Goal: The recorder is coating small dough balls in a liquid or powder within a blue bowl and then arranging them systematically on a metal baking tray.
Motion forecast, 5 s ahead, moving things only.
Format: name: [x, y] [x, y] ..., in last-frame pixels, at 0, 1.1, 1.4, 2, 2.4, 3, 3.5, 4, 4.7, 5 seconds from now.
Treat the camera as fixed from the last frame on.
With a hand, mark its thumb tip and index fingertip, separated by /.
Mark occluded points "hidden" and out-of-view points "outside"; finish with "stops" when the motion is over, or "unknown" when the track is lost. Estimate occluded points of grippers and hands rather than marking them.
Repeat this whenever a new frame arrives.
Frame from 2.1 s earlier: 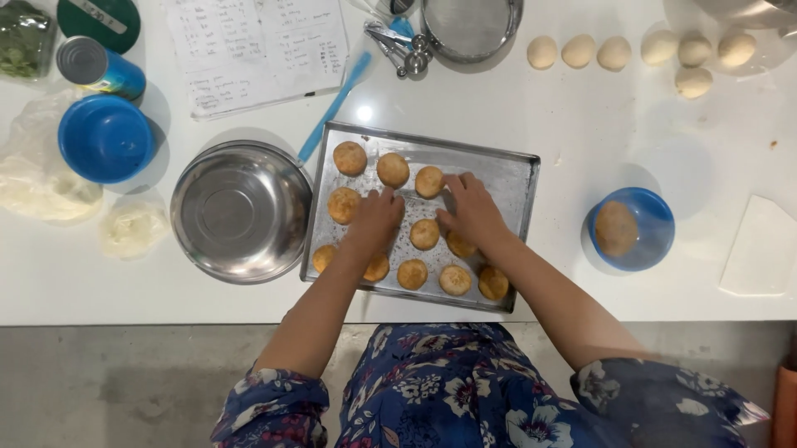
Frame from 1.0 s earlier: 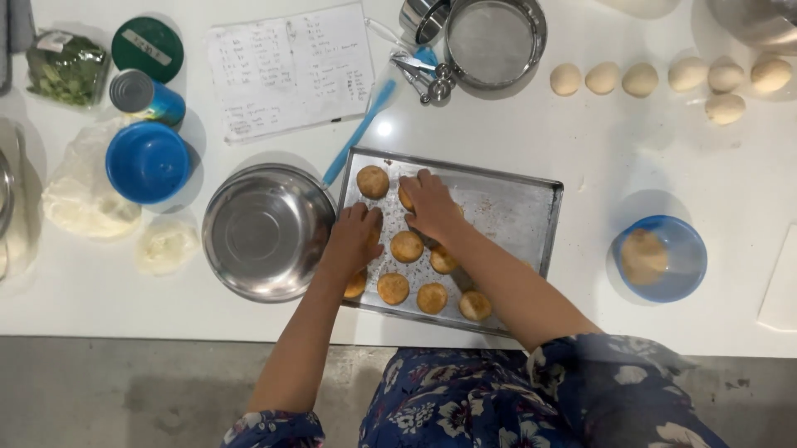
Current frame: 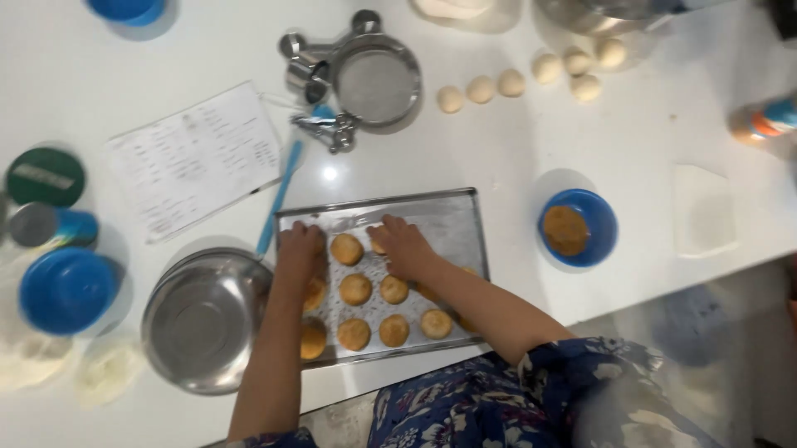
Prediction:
blue bowl with brown powder: [578, 228] [578, 228] [578, 228] [576, 249] [575, 223] [567, 240] [576, 219] [567, 228] [560, 242] [563, 239]
dough ball: [585, 87] [614, 80] [625, 132] [573, 251] [561, 228] [568, 234] [562, 227] [574, 232] stops
left hand: [319, 256]/[321, 240] [536, 254]/[511, 225] [562, 281]/[540, 254] [564, 299]/[546, 273] [554, 298]/[540, 274] [549, 302]/[538, 281] [548, 302]/[536, 281] [550, 295]/[534, 276] [552, 294]/[539, 272] [547, 293]/[534, 269]
right hand: [392, 258]/[373, 226] [595, 97]/[598, 75] [612, 143]/[618, 128] [604, 238]/[609, 209] [608, 229]/[605, 210] [605, 230]/[602, 215] [605, 229]/[600, 212] [603, 228]/[595, 216] [594, 232]/[584, 219] [598, 230]/[587, 216]

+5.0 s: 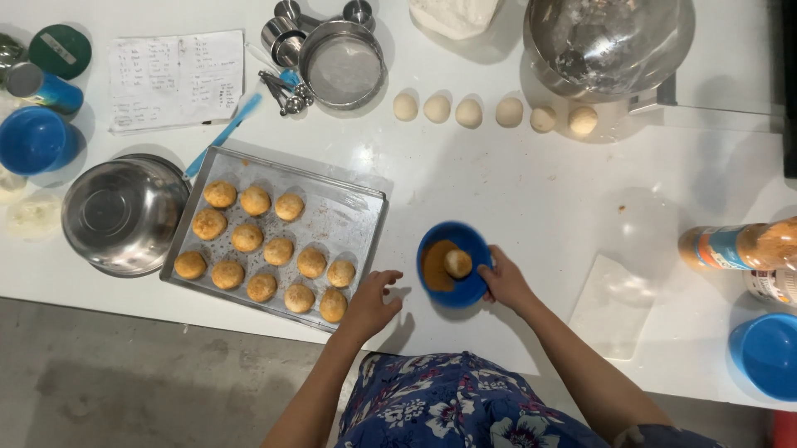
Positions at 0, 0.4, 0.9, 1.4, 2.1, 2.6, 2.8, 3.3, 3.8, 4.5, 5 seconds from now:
blue bowl with brown powder: [455, 264] [456, 257] [456, 257] [456, 257] [456, 257] [456, 257] [456, 257] [456, 257] [456, 257] [479, 262] [473, 267]
dough ball: [457, 263] [457, 248] [444, 259] [459, 256] [329, 208] [322, 223] stops
dough ball: [406, 107] [406, 107] [406, 107] [406, 107] [406, 107] [406, 107] [406, 107] [393, 115] [461, 266] [466, 266] [481, 257]
left hand: [400, 301]/[400, 277] [423, 282]/[411, 246] [427, 298]/[416, 257] [414, 302]/[413, 264] [288, 260]/[287, 247] [294, 244]/[287, 226] [307, 241]/[289, 215] [323, 260]/[314, 234] [406, 296]/[408, 268] [405, 300]/[410, 274] [404, 302]/[409, 277]
right hand: [482, 266]/[482, 250] [464, 255]/[470, 226] [449, 260]/[452, 239] [451, 264]/[458, 240] [321, 222]/[318, 201] [412, 138]/[414, 115] [394, 119]/[396, 83] [394, 128]/[386, 114] [460, 277]/[461, 247] [499, 274]/[501, 260] [501, 268]/[505, 254]

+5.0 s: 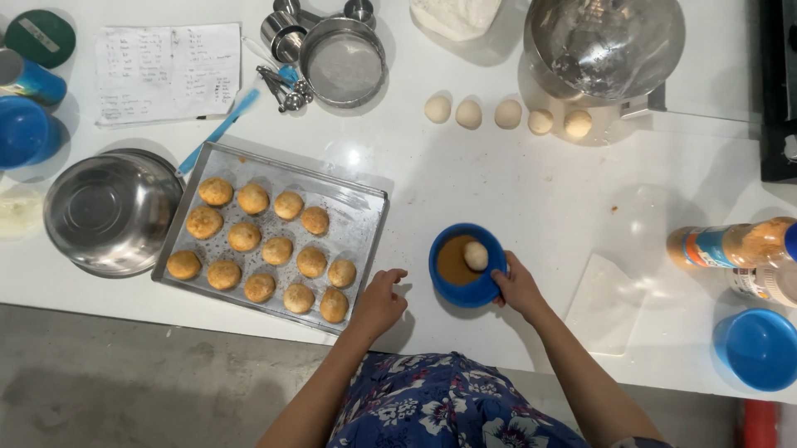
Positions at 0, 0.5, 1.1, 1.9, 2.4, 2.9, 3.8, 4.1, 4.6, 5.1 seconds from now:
blue bowl with brown powder: [468, 265] [478, 268] [478, 268] [478, 268] [475, 272] [485, 253] [471, 276] [475, 271] [470, 255] [477, 248]
dough ball: [476, 255] [473, 265] [462, 272] [462, 267] [464, 271] [473, 264] [474, 260] [461, 260] [469, 261] [477, 259]
right hand: [495, 266]/[499, 252] [470, 276]/[474, 244] [475, 268]/[476, 246] [477, 279]/[467, 248] [503, 278]/[507, 265] [500, 266]/[504, 255] [504, 278]/[501, 264] [505, 274]/[506, 250] [497, 262]/[500, 248] [502, 259]/[504, 250]

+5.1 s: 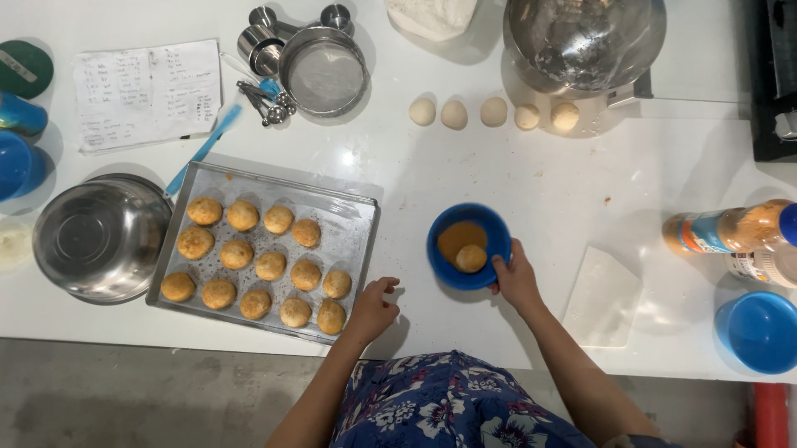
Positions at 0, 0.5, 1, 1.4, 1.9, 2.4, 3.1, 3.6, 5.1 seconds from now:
blue bowl with brown powder: [470, 246] [462, 266] [462, 260] [458, 272] [465, 256] stops
dough ball: [471, 258] [451, 259] [447, 254] [464, 265] [465, 254] [459, 254] [400, 232] [336, 233] [352, 237]
dough ball: [422, 112] [422, 112] [422, 112] [422, 112] [422, 112] [422, 112] [422, 112] [422, 112] [436, 150]
left hand: [393, 307]/[396, 281] [395, 307]/[398, 280] [401, 302]/[403, 274] [394, 306]/[397, 278] [393, 306]/[396, 278] [390, 307]/[393, 280] [306, 245]/[298, 224] [298, 234]/[286, 223] [379, 282]/[381, 251]
right hand: [495, 256]/[497, 247] [493, 263]/[493, 240] [479, 267]/[480, 254] [482, 268]/[482, 256] [456, 270]/[460, 239] [472, 264]/[463, 234] [388, 249]/[394, 232] [344, 248]/[333, 213] [431, 154]/[441, 143]

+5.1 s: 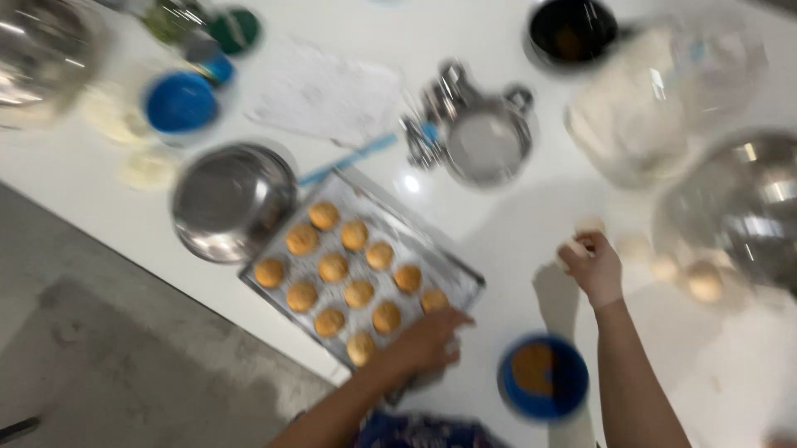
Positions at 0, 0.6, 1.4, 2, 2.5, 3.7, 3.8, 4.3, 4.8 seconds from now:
blue bowl with brown powder: [543, 377] [543, 377] [571, 369] [586, 369] [577, 365] [582, 398] stops
dough ball: [572, 253] [548, 377] [573, 357] [575, 367] [556, 361] [572, 373] [564, 364] [551, 364] [560, 368]
left hand: [457, 356]/[472, 325] [483, 407]/[496, 381] [486, 402]/[498, 376] [487, 396]/[498, 371] [485, 397]/[496, 372] [479, 395]/[490, 371] [479, 397]/[491, 372] [468, 399]/[479, 372] [468, 399]/[479, 374]
right hand: [560, 250]/[573, 242] [605, 393]/[614, 381] [592, 389]/[593, 370] [603, 389]/[611, 371] [593, 385]/[602, 365] [585, 377]/[619, 356] [541, 375]/[565, 350] [556, 347]/[567, 342] [542, 379]/[554, 349]

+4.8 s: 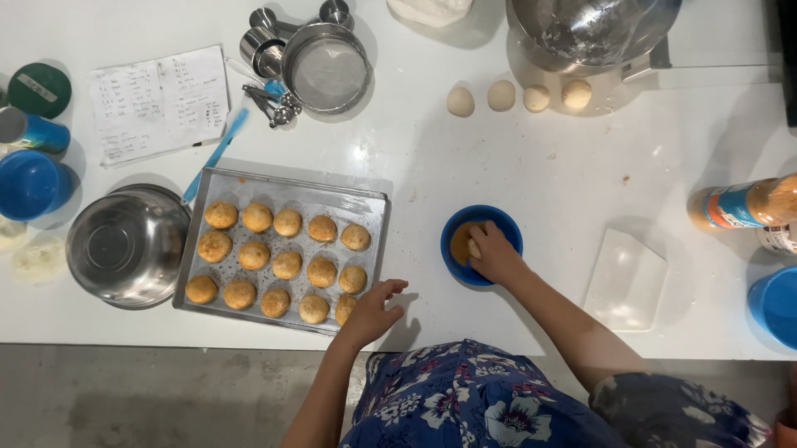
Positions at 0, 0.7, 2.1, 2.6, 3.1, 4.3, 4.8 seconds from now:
dough ball: [477, 245] [477, 230] [466, 263] [456, 263] [462, 268] [473, 248] [477, 236]
left hand: [401, 309]/[406, 285] [402, 309]/[406, 286] [403, 309]/[406, 286] [406, 311]/[408, 289] [412, 312]/[415, 289] [411, 281]/[402, 247] [405, 281]/[398, 249]
right hand: [469, 263]/[469, 233] [461, 260]/[451, 252] [463, 276]/[464, 250] [456, 276]/[454, 253] [461, 283]/[461, 252] [510, 248]/[510, 236] [502, 247]/[505, 234]

